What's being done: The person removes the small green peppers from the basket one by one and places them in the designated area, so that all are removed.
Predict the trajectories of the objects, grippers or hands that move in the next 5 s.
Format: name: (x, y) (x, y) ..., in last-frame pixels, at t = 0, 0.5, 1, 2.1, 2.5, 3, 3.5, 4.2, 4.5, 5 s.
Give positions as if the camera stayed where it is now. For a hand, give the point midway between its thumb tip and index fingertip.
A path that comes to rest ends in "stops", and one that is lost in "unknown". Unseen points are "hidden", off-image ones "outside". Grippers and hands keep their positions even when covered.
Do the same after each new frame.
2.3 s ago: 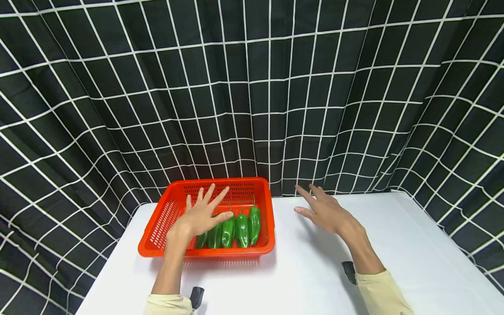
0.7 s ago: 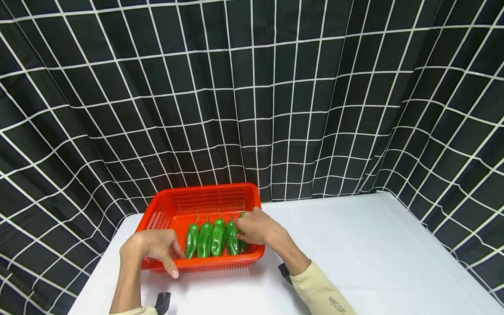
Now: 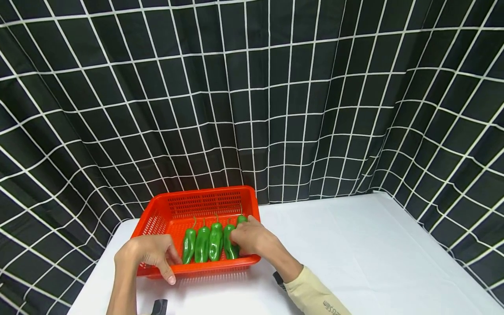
small green pepper: (243, 231) (242, 229) (240, 228) (235, 226) (235, 215) (234, 209) (250, 192) (283, 194) (288, 203) (286, 228)
right hand: (246, 254) (247, 254) (246, 252) (236, 241) (235, 227) (243, 205) (259, 192) (294, 188) (295, 202) (288, 230)

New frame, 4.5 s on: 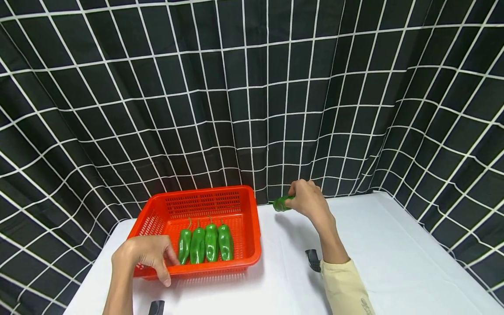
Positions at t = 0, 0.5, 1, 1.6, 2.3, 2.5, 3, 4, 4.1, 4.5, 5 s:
small green pepper: (287, 203) (285, 228) (283, 230) stops
right hand: (294, 202) (287, 230) (281, 234) (281, 229) (279, 229) (280, 229) (281, 227) (280, 222) (278, 220) (260, 213) (230, 238)

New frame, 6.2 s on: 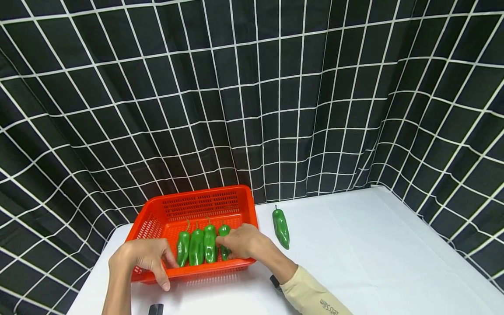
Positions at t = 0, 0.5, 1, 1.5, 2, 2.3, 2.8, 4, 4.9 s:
small green pepper: (225, 242) (224, 242) (225, 239) (223, 235) (222, 225) (221, 223) (219, 219) (289, 211) (293, 228)
right hand: (230, 257) (227, 258) (229, 259) (233, 256) (227, 247) (224, 243) (223, 234) (290, 209) (302, 232)

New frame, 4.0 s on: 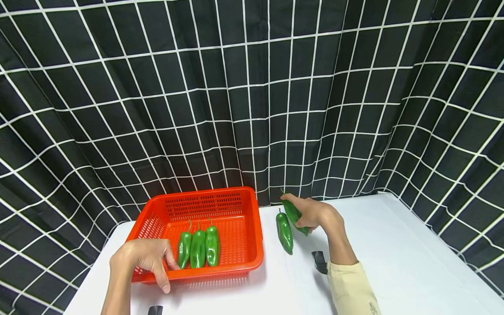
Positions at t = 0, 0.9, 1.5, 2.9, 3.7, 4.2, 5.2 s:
small green pepper: (295, 216) (298, 233) stops
right hand: (295, 214) (307, 238) (306, 237) (304, 231) (248, 217) (220, 250) (226, 267)

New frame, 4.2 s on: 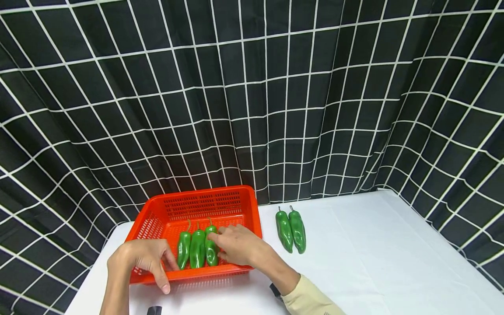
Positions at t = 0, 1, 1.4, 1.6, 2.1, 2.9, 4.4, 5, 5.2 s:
small green pepper: (211, 246) (217, 242) (218, 243) (223, 242) (223, 238) (228, 223) (314, 216) (313, 228) (313, 228)
right hand: (219, 250) (225, 267) (229, 266) (230, 265) (228, 261) (232, 245) (316, 211) (322, 229) (322, 231)

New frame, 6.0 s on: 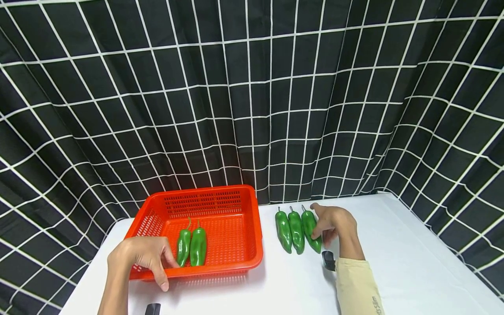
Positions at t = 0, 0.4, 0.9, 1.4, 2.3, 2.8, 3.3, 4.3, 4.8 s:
right hand: (319, 223) (317, 218) (284, 219) (252, 222) (201, 245) (199, 253) (200, 261) (215, 264) (212, 262)

